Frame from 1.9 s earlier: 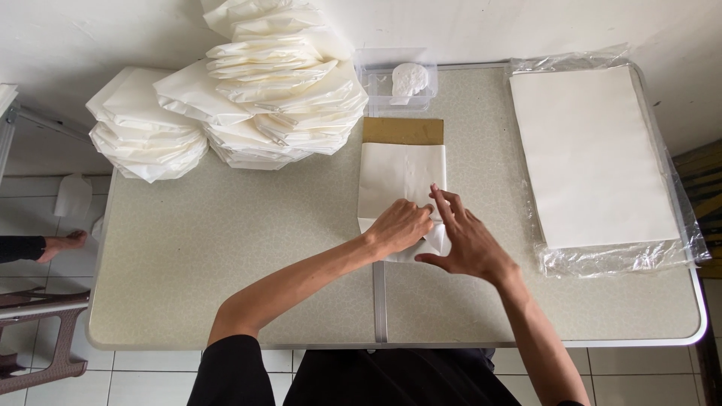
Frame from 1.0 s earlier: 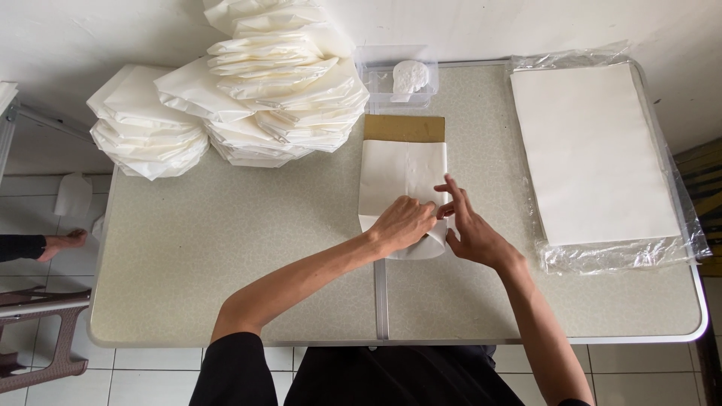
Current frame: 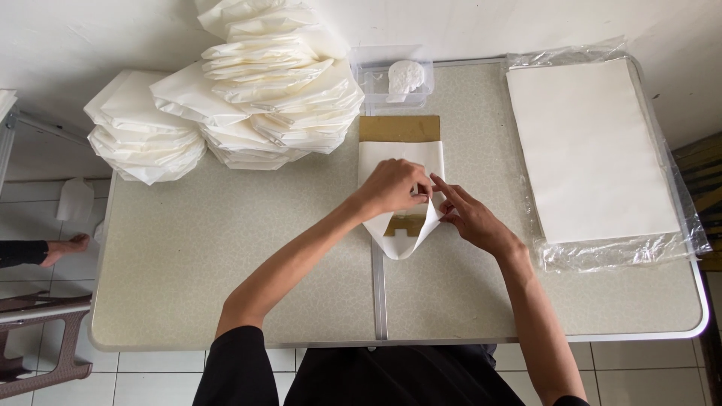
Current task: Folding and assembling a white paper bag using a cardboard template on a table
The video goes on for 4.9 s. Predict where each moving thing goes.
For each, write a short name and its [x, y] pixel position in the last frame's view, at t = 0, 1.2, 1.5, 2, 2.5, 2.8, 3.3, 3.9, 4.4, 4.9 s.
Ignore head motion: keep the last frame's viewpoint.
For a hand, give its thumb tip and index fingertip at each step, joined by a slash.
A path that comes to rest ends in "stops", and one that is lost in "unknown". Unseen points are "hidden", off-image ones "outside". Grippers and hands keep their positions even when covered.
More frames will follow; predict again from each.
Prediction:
left hand: [422, 198]/[425, 198] [373, 208]/[387, 166] [387, 193]/[390, 148] [412, 177]/[390, 131] [415, 179]/[389, 137] [413, 168]/[387, 133] [417, 176]/[388, 133] stops
right hand: [444, 221]/[435, 176] [434, 215]/[441, 166] [431, 199]/[446, 158] [402, 173]/[440, 126] [435, 217]/[436, 151] [414, 189]/[432, 141] [418, 186]/[438, 139] [439, 203]/[455, 160] [408, 248]/[424, 193] [372, 221]/[405, 153]

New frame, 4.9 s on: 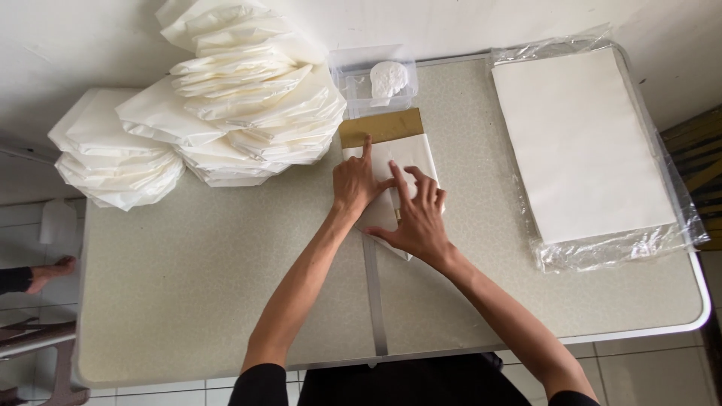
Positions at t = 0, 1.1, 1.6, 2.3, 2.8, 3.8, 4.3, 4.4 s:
left hand: [404, 181]/[368, 138] [394, 199]/[376, 152] [389, 188]/[374, 160] [375, 215]/[381, 204] [376, 210]/[378, 203] [380, 221]/[379, 220] [386, 226]/[382, 218] [387, 226]/[384, 216]
right hand: [363, 234]/[392, 162] [376, 245]/[401, 161] [390, 251]/[409, 178] [414, 209]/[409, 200] [411, 208]/[412, 202] [415, 222]/[414, 221] [409, 226]/[410, 207] [410, 224]/[409, 211]

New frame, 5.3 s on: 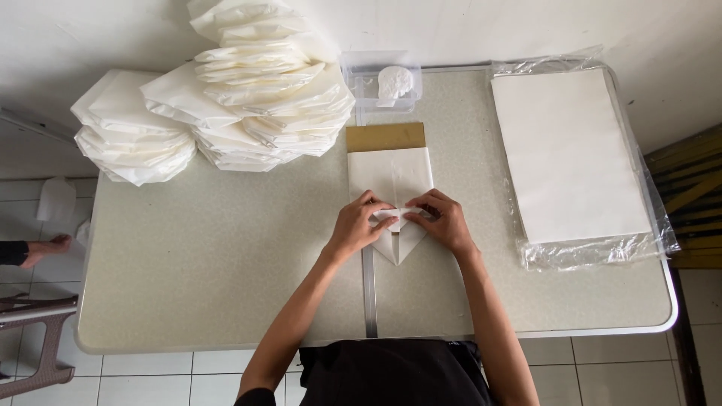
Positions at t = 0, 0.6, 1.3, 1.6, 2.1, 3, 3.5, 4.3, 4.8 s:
left hand: [395, 218]/[391, 211] [388, 217]/[396, 201] [401, 264]/[399, 257] [400, 261]/[396, 261] [398, 230]/[399, 227] [396, 244]/[391, 244] [391, 231]/[392, 215] [395, 228]/[394, 217] [392, 221]/[387, 205]
right hand: [406, 218]/[408, 206] [408, 225]/[400, 224] [412, 231]/[398, 222] [407, 230]/[397, 221] [404, 230]/[397, 224] [407, 226]/[400, 223] [400, 225]/[395, 219] [400, 224]/[396, 223] [397, 221]/[397, 215]

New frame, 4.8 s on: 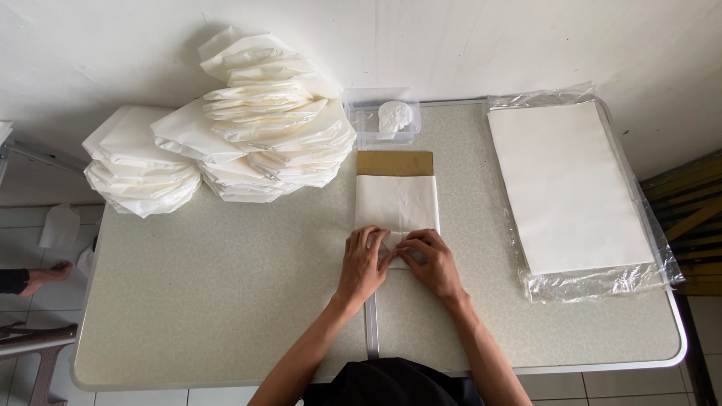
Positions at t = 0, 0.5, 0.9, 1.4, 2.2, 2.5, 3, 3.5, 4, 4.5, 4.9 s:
white paper bag: [397, 215] [399, 213] [396, 213] [396, 210] [394, 223] [393, 223] [396, 227] [387, 219] [389, 200] stops
brown cardboard template: [395, 164] [395, 164] [395, 164] [395, 164] [384, 173] [373, 173] [388, 177] [372, 170] [381, 151] stops
clear plastic glue container: [382, 116] [382, 116] [382, 116] [382, 116] [382, 116] [383, 119] [423, 128] [453, 146] [460, 166] [463, 134] [464, 132]
left hand: [394, 253]/[388, 236] [397, 246]/[390, 229] [396, 250]/[391, 232] [394, 246]/[391, 237] [390, 272]/[393, 264] [390, 273]/[393, 262] [389, 269]/[391, 261] [389, 256]/[390, 251] [381, 235]/[392, 231] [382, 235]/[389, 231] [383, 235]/[384, 233]
right hand: [399, 253]/[399, 247] [401, 246]/[405, 243] [400, 250]/[404, 241] [400, 248]/[401, 237] [420, 163]/[417, 152] [405, 148]/[411, 146] [434, 157]/[440, 162] [451, 184]/[455, 188] [437, 216]/[434, 205] [438, 184]/[437, 170] [407, 239]/[407, 215]

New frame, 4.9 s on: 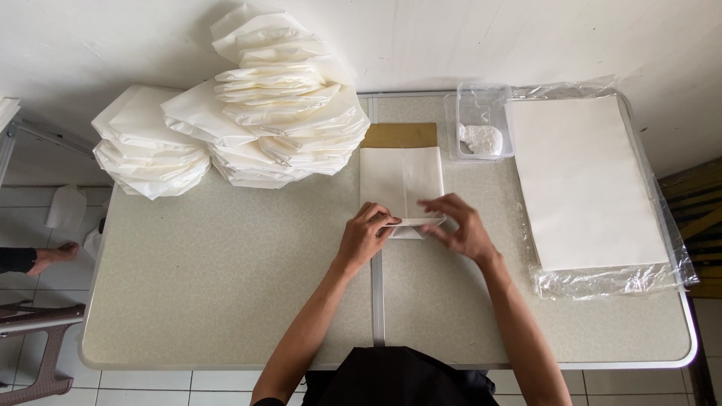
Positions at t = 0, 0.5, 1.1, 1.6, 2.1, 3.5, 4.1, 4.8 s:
white paper bag: [402, 189] [406, 194] [408, 194] [414, 205] [406, 181] [412, 195] [432, 193] [539, 148]
brown cardboard template: [399, 135] [405, 139] [410, 139] [410, 140] [394, 114] [345, 179] [342, 182] [399, 207]
left hand: [393, 225]/[394, 224] [396, 238]/[398, 234] [388, 216]/[358, 199] [394, 228]/[379, 218] [379, 219]/[368, 209] [356, 204]/[353, 201] [320, 200]/[321, 190] [362, 216]/[373, 208]
right hand: [418, 230]/[418, 206] [419, 239]/[416, 233] [412, 242]/[418, 246] [420, 242]/[436, 255] [445, 214]/[472, 173] [467, 196]/[467, 176] [483, 204]/[511, 182] [579, 202]/[618, 197]

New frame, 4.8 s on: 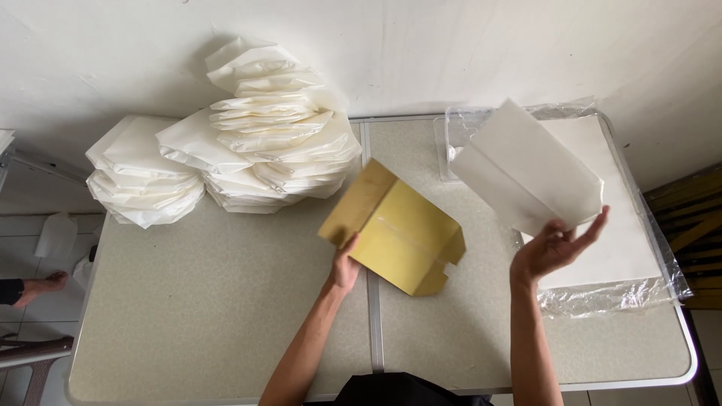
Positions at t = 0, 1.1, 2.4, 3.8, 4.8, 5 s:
white paper bag: [527, 169] outside [281, 40] stops
brown cardboard template: [394, 229] [395, 233] [391, 250] [396, 254] [388, 260] [371, 250]
white paper sheet: [598, 214] [598, 214] [598, 214] [588, 191] [479, 185] [479, 194]
left hand: [358, 239]/[368, 230] [367, 231]/[376, 224] [357, 213]/[365, 219] [362, 223]/[360, 224] [354, 221]/[366, 218] [337, 203]/[345, 208]
right hand: [568, 221]/[605, 215] outside [373, 156]/[366, 134] [553, 204]/[562, 175] [467, 215]/[469, 189] [460, 223]/[462, 194]

